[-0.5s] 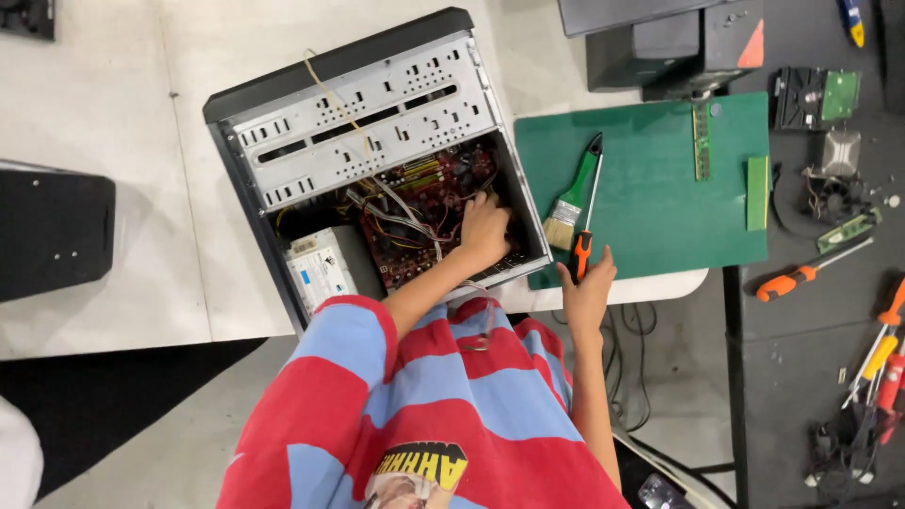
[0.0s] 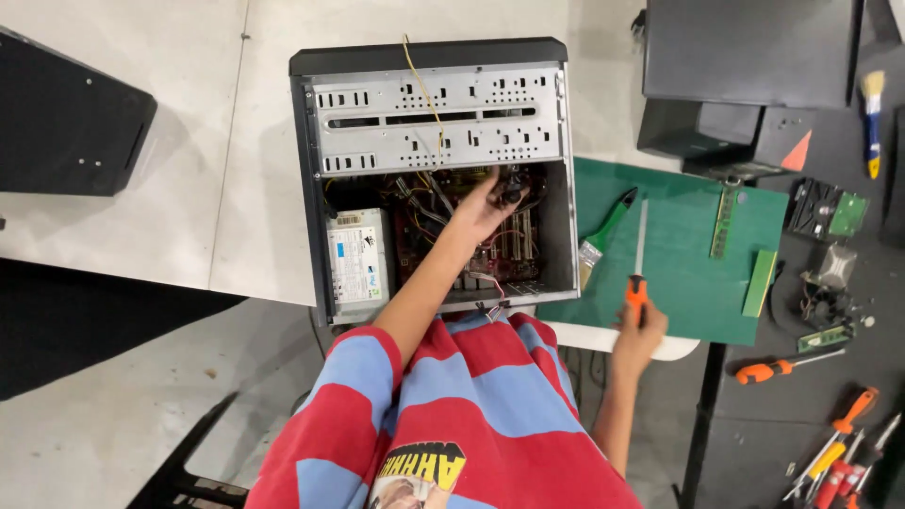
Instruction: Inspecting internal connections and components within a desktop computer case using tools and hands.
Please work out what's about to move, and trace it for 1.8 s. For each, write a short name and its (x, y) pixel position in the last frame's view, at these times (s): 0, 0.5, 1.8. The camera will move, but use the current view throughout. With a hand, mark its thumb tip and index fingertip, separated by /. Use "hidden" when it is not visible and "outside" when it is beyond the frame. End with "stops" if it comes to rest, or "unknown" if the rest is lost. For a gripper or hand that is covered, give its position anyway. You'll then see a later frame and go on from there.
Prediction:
long screwdriver with orange and black handle: (639, 269) (647, 192) (611, 130)
left hand: (494, 166)/(503, 173) (497, 184)/(497, 187) (502, 199)/(493, 194)
right hand: (630, 303)/(643, 301) (736, 200)/(702, 180) (705, 103)/(660, 104)

